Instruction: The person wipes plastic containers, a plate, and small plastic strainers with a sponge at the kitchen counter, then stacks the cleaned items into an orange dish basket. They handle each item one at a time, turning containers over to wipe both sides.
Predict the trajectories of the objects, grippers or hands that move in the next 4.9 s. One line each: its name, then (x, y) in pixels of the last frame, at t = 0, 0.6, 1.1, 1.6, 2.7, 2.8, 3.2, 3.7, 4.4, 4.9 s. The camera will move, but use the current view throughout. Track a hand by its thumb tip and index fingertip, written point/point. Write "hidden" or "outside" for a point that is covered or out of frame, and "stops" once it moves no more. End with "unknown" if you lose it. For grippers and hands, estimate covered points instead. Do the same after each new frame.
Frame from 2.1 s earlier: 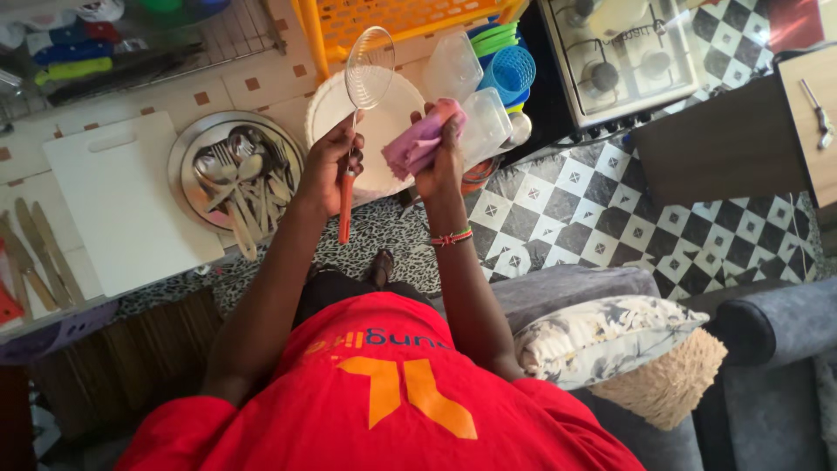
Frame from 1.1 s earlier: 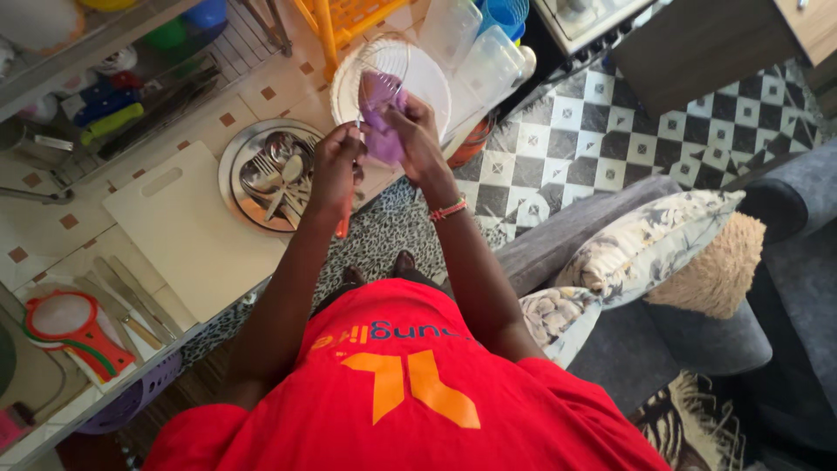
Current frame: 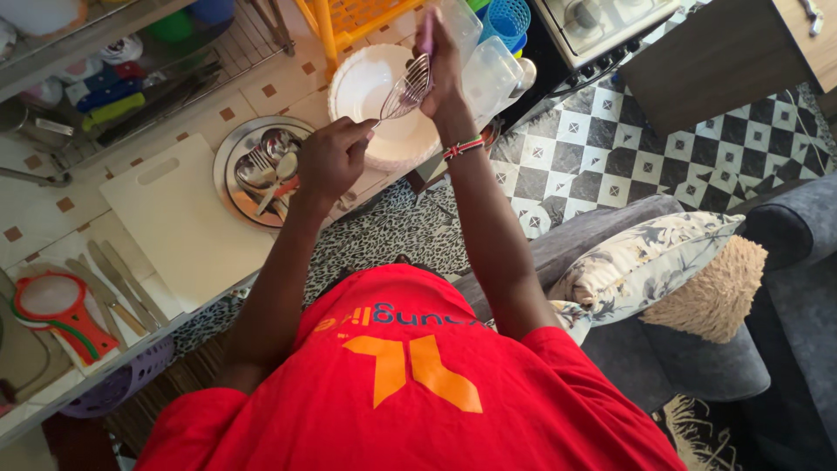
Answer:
wire skimmer with orange handle: (377, 122) (344, 108) (329, 101) (378, 112) (404, 25) (395, 13) hidden hidden hidden hidden
pink sponge cloth: (424, 42) (381, 121) (426, 117) (493, 111) (478, 23) (474, 8) outside outside outside (385, 4)
left hand: (364, 137)/(373, 123) (352, 100)/(347, 91) (326, 94)/(321, 91) (329, 129)/(322, 115) (358, 69)/(327, 56) (351, 51)/(322, 41) (321, 22)/(304, 15) outside outside (342, 49)/(319, 34)
right hand: outside/(420, 18) (363, 144)/(371, 125) (402, 137)/(404, 132) (492, 88)/(485, 88) (467, 9)/(467, 3) outside outside outside outside outside

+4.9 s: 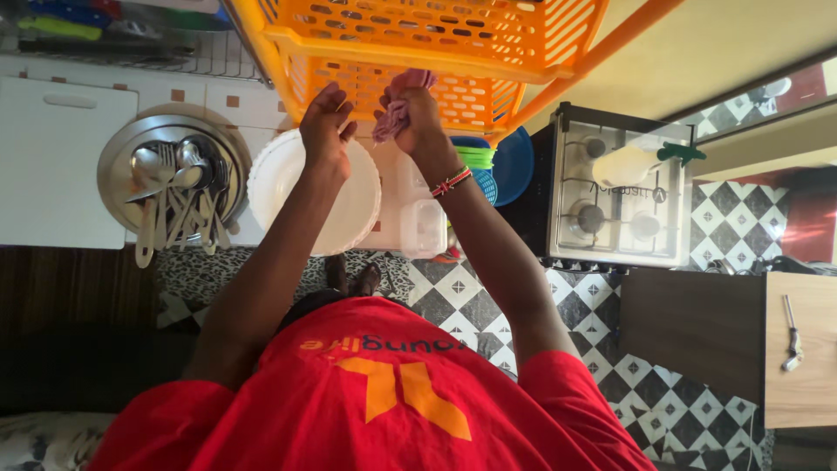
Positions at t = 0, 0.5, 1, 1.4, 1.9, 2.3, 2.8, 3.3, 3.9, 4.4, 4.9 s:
pink sponge cloth: (400, 102) (353, 131) (267, 172) (302, 222) (387, 267) (388, 265) (385, 264) (388, 262) (344, 261) (252, 192) (269, 207)
clear plastic container: (422, 228) (422, 228) (422, 228) (422, 228) (422, 228) (426, 227) (423, 228) (393, 218) (270, 195) (215, 182) (233, 185)
left hand: (343, 110)/(333, 85) (313, 149)/(308, 136) (257, 171)/(257, 159) (294, 211)/(296, 200) (404, 243)/(408, 195) (432, 249)/(431, 193) (426, 248)/(424, 196) (390, 230)/(374, 161) (263, 176)/(299, 150) (231, 190)/(251, 156) (238, 155)/(255, 124)
right hand: (397, 84)/(393, 75) (349, 132)/(337, 105) (268, 180)/(266, 158) (297, 225)/(321, 207) (383, 272)/(414, 253) (380, 266)/(430, 251) (380, 269)/(425, 249) (383, 272)/(428, 261) (333, 267)/(360, 276) (231, 207)/(254, 187) (220, 187)/(299, 190)

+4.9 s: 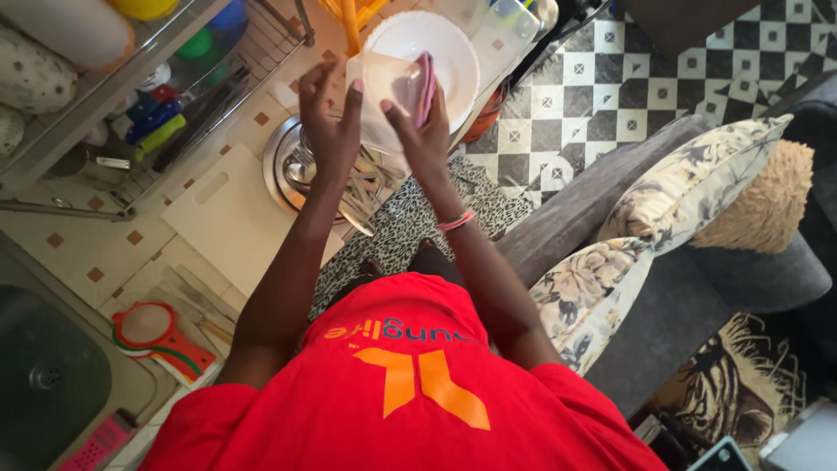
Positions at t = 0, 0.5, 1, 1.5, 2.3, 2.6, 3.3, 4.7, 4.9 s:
pink sponge cloth: (422, 89) (427, 65) (399, 85) (387, 81) (395, 78) (387, 85) (444, 86) outside outside
clear plastic container: (386, 99) (399, 72) (372, 51) (393, 50) (405, 62) (395, 58) (353, 76) outside outside
left hand: (358, 88)/(341, 61) (421, 112)/(386, 48) (336, 62)/(352, 39) (365, 54)/(365, 43) (380, 58)/(357, 50) (364, 56)/(370, 44) (347, 78)/(317, 38) outside outside
right hand: (384, 104)/(426, 60) (425, 92)/(433, 49) (428, 98)/(407, 103) (372, 122)/(371, 93) (391, 97)/(388, 91) (373, 133)/(377, 86) (430, 67)/(436, 62) outside outside

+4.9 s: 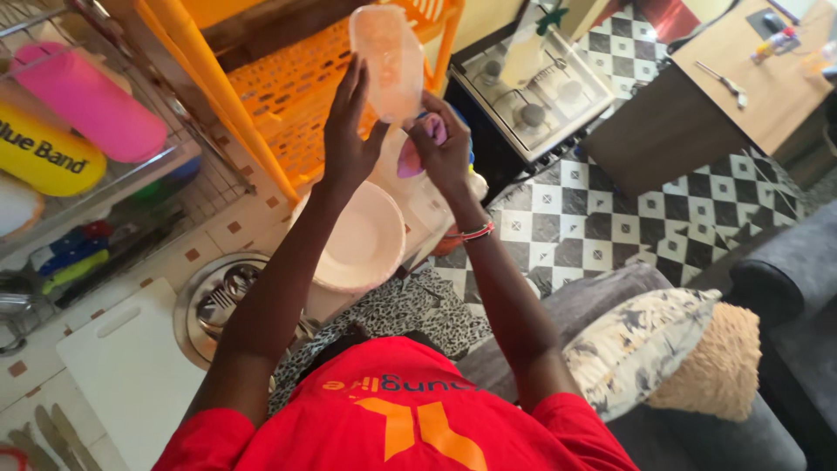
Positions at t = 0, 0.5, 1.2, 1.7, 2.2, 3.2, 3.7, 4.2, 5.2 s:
pink sponge cloth: (418, 147) (427, 55) (415, 45) (436, 39) (407, 81) (422, 221) (466, 255) (475, 254) (322, 234)
clear plastic container: (388, 63) outside outside outside outside hidden hidden hidden hidden
clear plastic container: (426, 203) (426, 203) (426, 203) (426, 203) (426, 203) (426, 203) (435, 209) (445, 213) (334, 228)
left hand: (388, 116)/(363, 64) (396, 30)/outside outside (371, 16)/(365, 10) (392, 92)/(385, 82) (410, 206)/(407, 188) (450, 238)/(417, 190) (456, 229)/(416, 192) (296, 233)/(302, 209)
right hand: (409, 122)/(419, 94) (421, 24)/outside (395, 22)/outside (431, 10)/outside (420, 69)/(413, 43) (417, 225)/(416, 222) (468, 246)/(469, 244) (463, 252)/(469, 247) (320, 263)/(329, 229)

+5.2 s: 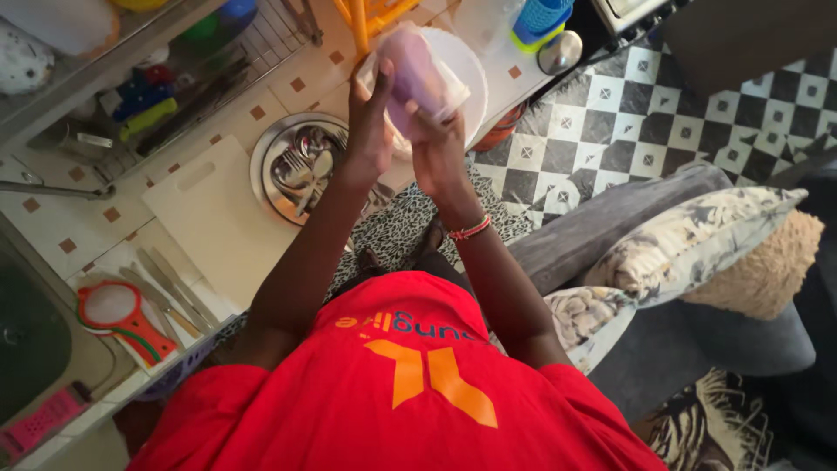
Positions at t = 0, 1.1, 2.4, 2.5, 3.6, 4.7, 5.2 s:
pink sponge cloth: (411, 79) (432, 68) (400, 75) (400, 84) (507, 90) outside outside
clear plastic container: (416, 79) (422, 27) (407, 20) (406, 22) outside outside outside
left hand: (382, 77)/(378, 56) (379, 3)/outside (375, 31)/(390, 6) (376, 29)/(384, 5) (475, 61)/outside outside outside
right hand: (409, 112)/(416, 75) (433, 100)/(421, 74) (395, 111)/(387, 66) (406, 92)/(394, 63) (500, 60)/(509, 29) outside outside

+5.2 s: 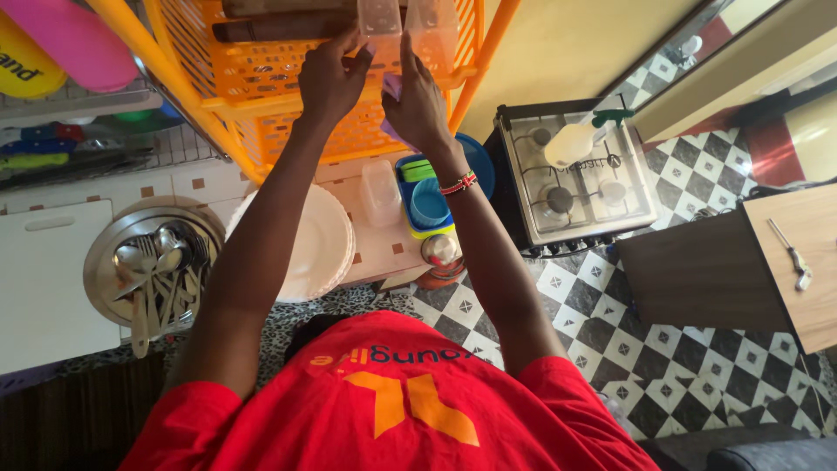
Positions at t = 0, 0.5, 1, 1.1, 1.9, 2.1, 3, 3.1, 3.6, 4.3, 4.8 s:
pink sponge cloth: (391, 105) (405, 108) (419, 192) (418, 202) (389, 268) (386, 271) (380, 268) (376, 267) (393, 277) (326, 255) (225, 273)
clear plastic container: (379, 191) (379, 191) (379, 191) (382, 193) (379, 204) (377, 208) (341, 196) (332, 199) (320, 222) (345, 232) (260, 232)
left hand: (372, 49)/(356, 24) (349, 68)/(341, 35) (400, 219)/(374, 158) (399, 227)/(376, 162) (379, 216)/(368, 169) (382, 226)/(364, 173) (326, 212)/(312, 154) (308, 213)/(304, 161) (289, 217)/(304, 193) (310, 214)/(320, 215) (228, 216)/(262, 204)
right hand: (386, 90)/(410, 26) (398, 99)/(416, 44) (416, 168)/(418, 145) (416, 180)/(418, 159) (396, 243)/(399, 234) (392, 240)/(394, 237) (408, 256)/(389, 247) (395, 264)/(384, 250) (393, 289)/(403, 274) (312, 267)/(319, 242) (194, 296)/(224, 262)

